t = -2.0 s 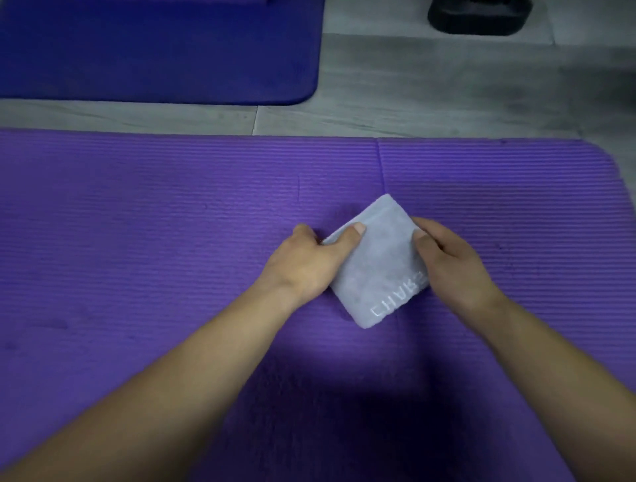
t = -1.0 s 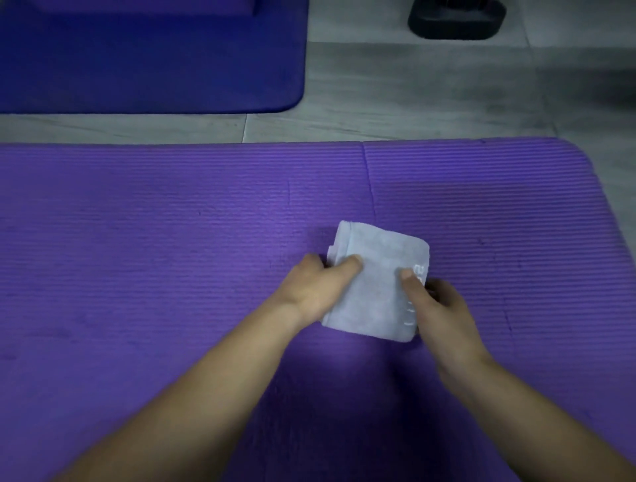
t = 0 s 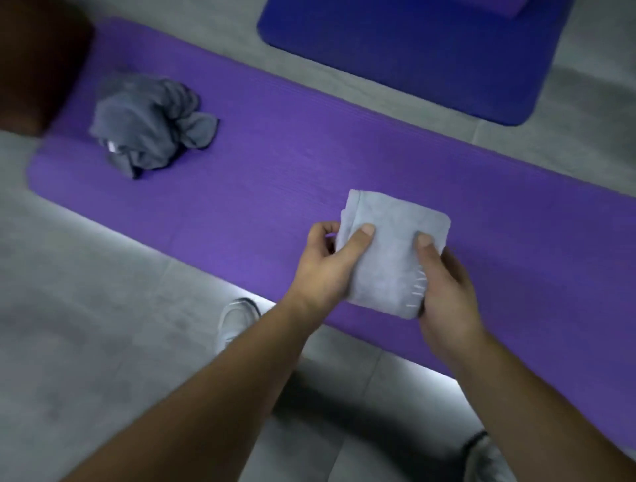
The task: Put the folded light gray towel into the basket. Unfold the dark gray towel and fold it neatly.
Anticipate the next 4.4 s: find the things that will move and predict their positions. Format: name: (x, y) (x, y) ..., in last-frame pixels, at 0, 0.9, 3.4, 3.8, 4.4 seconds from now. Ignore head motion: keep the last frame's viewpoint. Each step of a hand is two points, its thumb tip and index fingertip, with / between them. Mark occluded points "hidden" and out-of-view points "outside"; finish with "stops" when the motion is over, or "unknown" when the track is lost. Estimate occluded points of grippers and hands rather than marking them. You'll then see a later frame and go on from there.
light gray towel: (392, 254) outside (26, 64) (1, 50) outside
left hand: (369, 230)/(351, 235) outside unknown
right hand: (417, 238)/(399, 234) outside (7, 52)/(53, 76) outside/(30, 54) outside

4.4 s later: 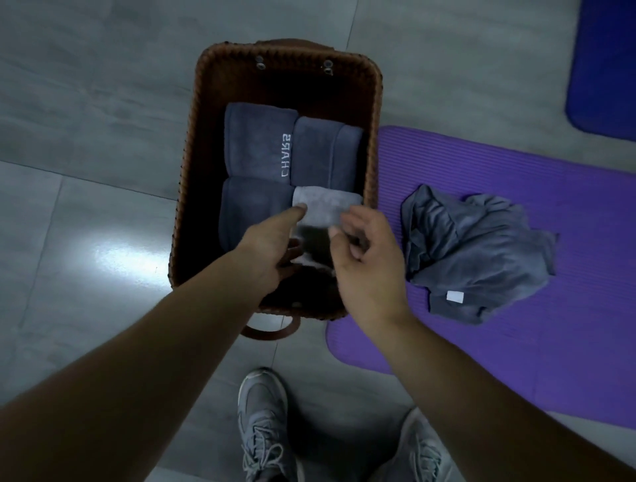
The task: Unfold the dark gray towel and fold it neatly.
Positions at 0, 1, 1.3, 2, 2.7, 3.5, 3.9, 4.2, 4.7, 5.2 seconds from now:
dark gray towel: (477, 256) (485, 258) (496, 261) outside outside outside outside outside outside outside
left hand: (309, 207)/(305, 219) (455, 293)/(451, 267) (466, 297)/(460, 290) outside outside outside outside outside outside outside
right hand: (334, 231)/(344, 210) (481, 301)/(488, 288) (498, 300)/(504, 300) outside outside outside outside outside outside outside

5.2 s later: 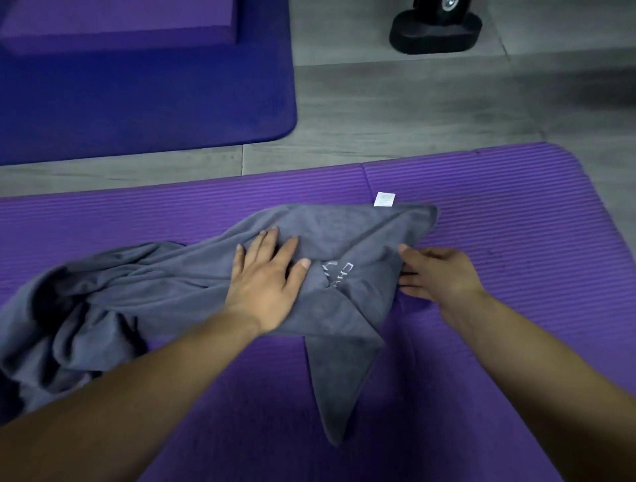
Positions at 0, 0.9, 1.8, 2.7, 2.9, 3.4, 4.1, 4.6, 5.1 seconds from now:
dark gray towel: (184, 293) (210, 295) (211, 303) (223, 297) (208, 299) (194, 285) (124, 302) (118, 308) (81, 333)
left hand: (304, 258)/(294, 235) (336, 294)/(315, 256) (324, 301)/(301, 262) (170, 245)/(155, 245) (163, 224)/(151, 230) (91, 210)/(85, 220) outside/(9, 263) outside outside
right hand: (398, 247)/(398, 259) (443, 286)/(452, 305) (488, 305)/(495, 317) (222, 233)/(231, 223) (171, 212)/(178, 209) (183, 197)/(189, 202) (12, 229)/(26, 238) (40, 231)/(62, 239) outside

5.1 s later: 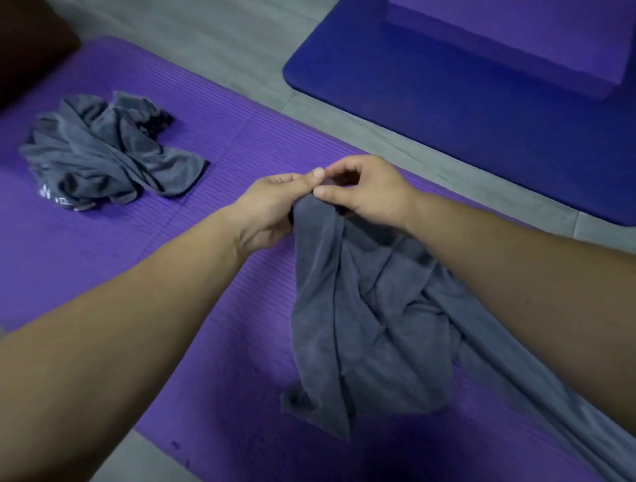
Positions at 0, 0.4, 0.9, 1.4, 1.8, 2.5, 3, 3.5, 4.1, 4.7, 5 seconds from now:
dark gray towel: (452, 333) (450, 318) (439, 297) (428, 311) (431, 351) (430, 351) (454, 344) (444, 345) (526, 402) (562, 423) (550, 412)
left hand: (321, 170)/(330, 190) (298, 218)/(303, 231) (270, 241)/(268, 258) (218, 260)/(214, 277) (192, 253)/(173, 269) (201, 280)/(159, 283) (344, 303)/(338, 270) (535, 424)/(527, 363) outside/(613, 421) outside outside/(632, 376)
right hand: (314, 189)/(322, 180) (319, 172)/(325, 173) (320, 137)/(327, 140) (311, 144)/(312, 146) (292, 170)/(308, 141) (280, 191)/(290, 162) (375, 317)/(381, 277) outside outside outside outside

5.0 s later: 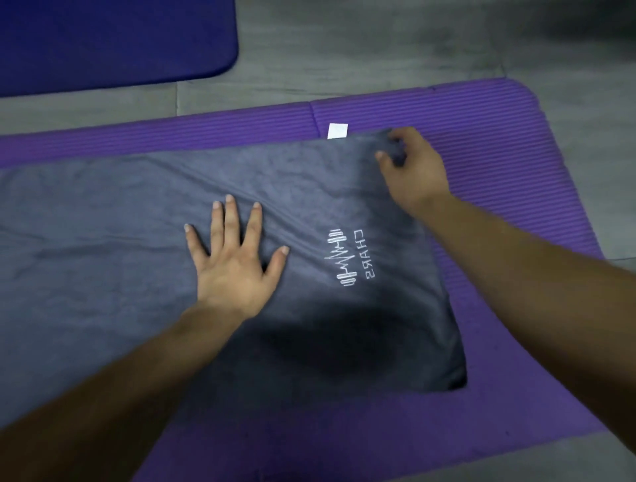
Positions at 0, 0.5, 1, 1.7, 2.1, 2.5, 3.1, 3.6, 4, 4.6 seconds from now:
dark gray towel: (134, 288) (116, 285) (108, 291) outside outside outside outside (171, 308) (246, 278) (283, 263)
left hand: (283, 246)/(252, 204) (281, 231)/(235, 187) outside outside outside outside outside (122, 363)/(105, 374) (352, 363)/(348, 396) (446, 354)/(427, 383)
right hand: (382, 153)/(388, 142) (381, 150)/(391, 140) (116, 243)/(149, 238) outside outside outside outside (184, 134)/(173, 126) (342, 125)/(331, 113) (403, 141)/(397, 125)

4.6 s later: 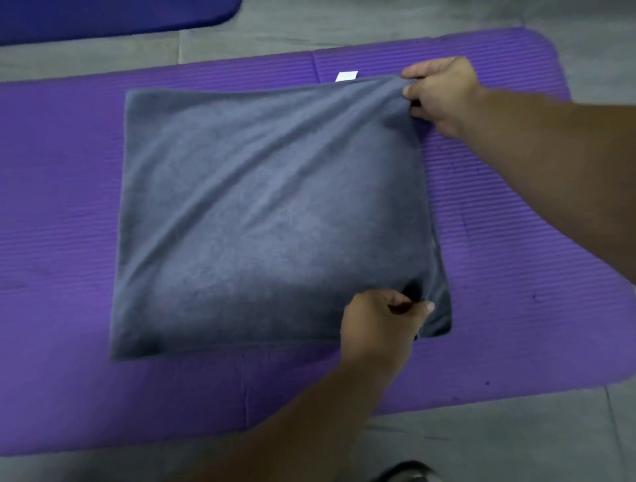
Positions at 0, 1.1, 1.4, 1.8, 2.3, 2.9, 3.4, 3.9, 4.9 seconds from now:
dark gray towel: (278, 214) (287, 208) (292, 212) (283, 211) (275, 210) (261, 225) (199, 227) (94, 233) (207, 204)
left hand: (432, 302)/(411, 329) (321, 228)/(321, 210) (177, 195)/(153, 164) (178, 168)/(172, 131) (134, 168)/(108, 136) (142, 304)/(113, 314) (72, 300)/(59, 304) outside (265, 305)/(262, 312)
right hand: (405, 93)/(401, 76) (358, 127)/(368, 95) (290, 205)/(297, 164) (258, 202)/(262, 160) (212, 162)/(227, 148) (139, 118)/(139, 110) (84, 81)/(71, 80) outside (275, 74)/(260, 60)

